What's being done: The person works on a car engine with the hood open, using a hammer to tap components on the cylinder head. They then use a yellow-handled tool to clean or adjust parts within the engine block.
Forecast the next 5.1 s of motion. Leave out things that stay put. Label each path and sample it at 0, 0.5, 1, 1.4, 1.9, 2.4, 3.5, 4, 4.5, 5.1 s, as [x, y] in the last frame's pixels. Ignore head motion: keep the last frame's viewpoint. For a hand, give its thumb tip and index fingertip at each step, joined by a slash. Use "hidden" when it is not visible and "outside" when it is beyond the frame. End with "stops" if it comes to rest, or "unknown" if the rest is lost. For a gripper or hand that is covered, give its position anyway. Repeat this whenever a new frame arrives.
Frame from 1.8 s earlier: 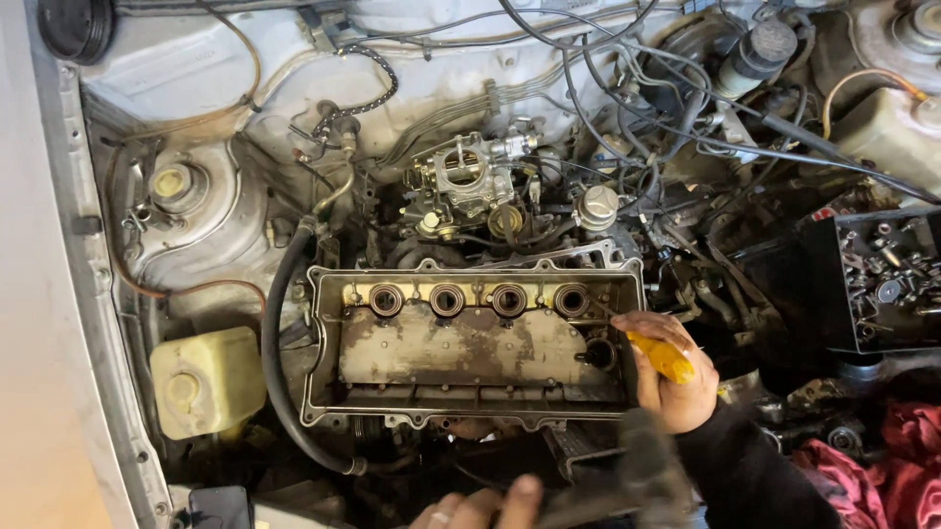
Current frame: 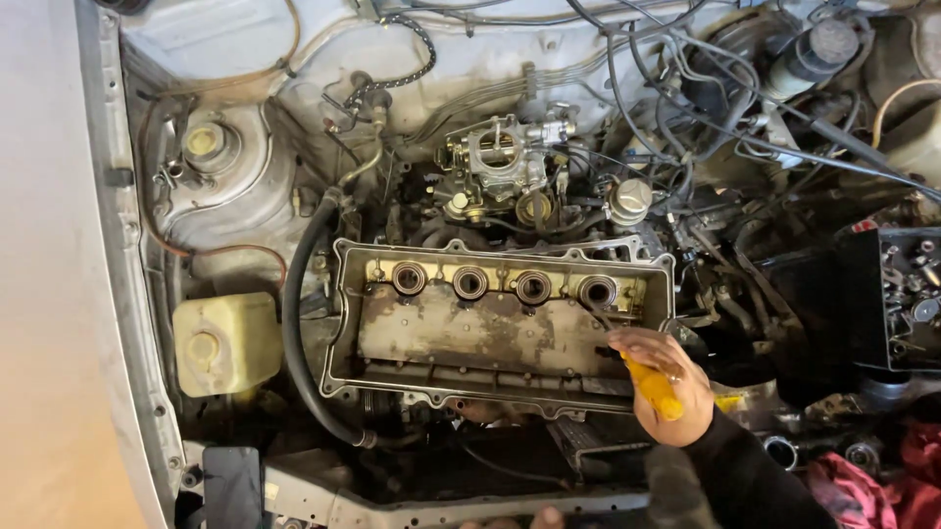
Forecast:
hammer with dark handle: hidden hidden [635, 468] [637, 464] [636, 474] [659, 484] outside outside outside outside
yellow-handled screwdriver: [638, 367] [628, 365] [619, 373] [623, 376] [621, 379] [616, 372] [626, 371] [732, 414] [600, 511] outside
metal valve cover: [497, 329] [495, 331] [519, 334] stops
right hand: [632, 378]/[632, 352] [622, 358]/[623, 348] [620, 381]/[615, 355] [644, 381]/[620, 357] [629, 370]/[615, 354] [608, 369]/[607, 351] [629, 365]/[617, 347] [706, 413]/[738, 385] [601, 511]/[593, 477] [654, 527]/[643, 510]

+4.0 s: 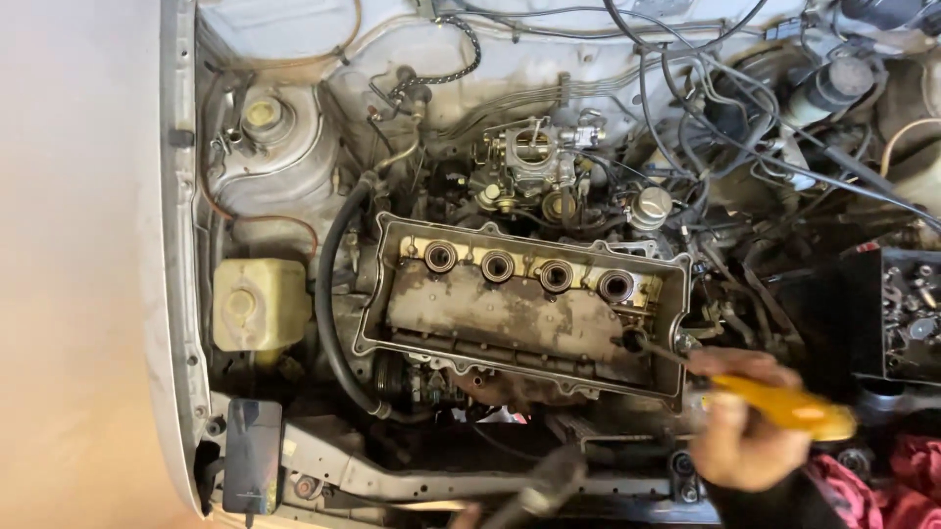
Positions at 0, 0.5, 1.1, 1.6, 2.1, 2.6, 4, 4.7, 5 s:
yellow-handled screwdriver: [743, 388] [606, 488] [645, 517] [752, 521] outside outside outside [865, 491] [870, 479]
red rag: [879, 488] [879, 488] [879, 488] [879, 488] [879, 488] [891, 501] outside [775, 522] outside
right hand: [718, 388]/[750, 362] [608, 487]/[601, 457] [654, 510]/[644, 494] [769, 514]/[764, 507] outside outside outside [826, 521]/[881, 492] [859, 508]/[880, 488]

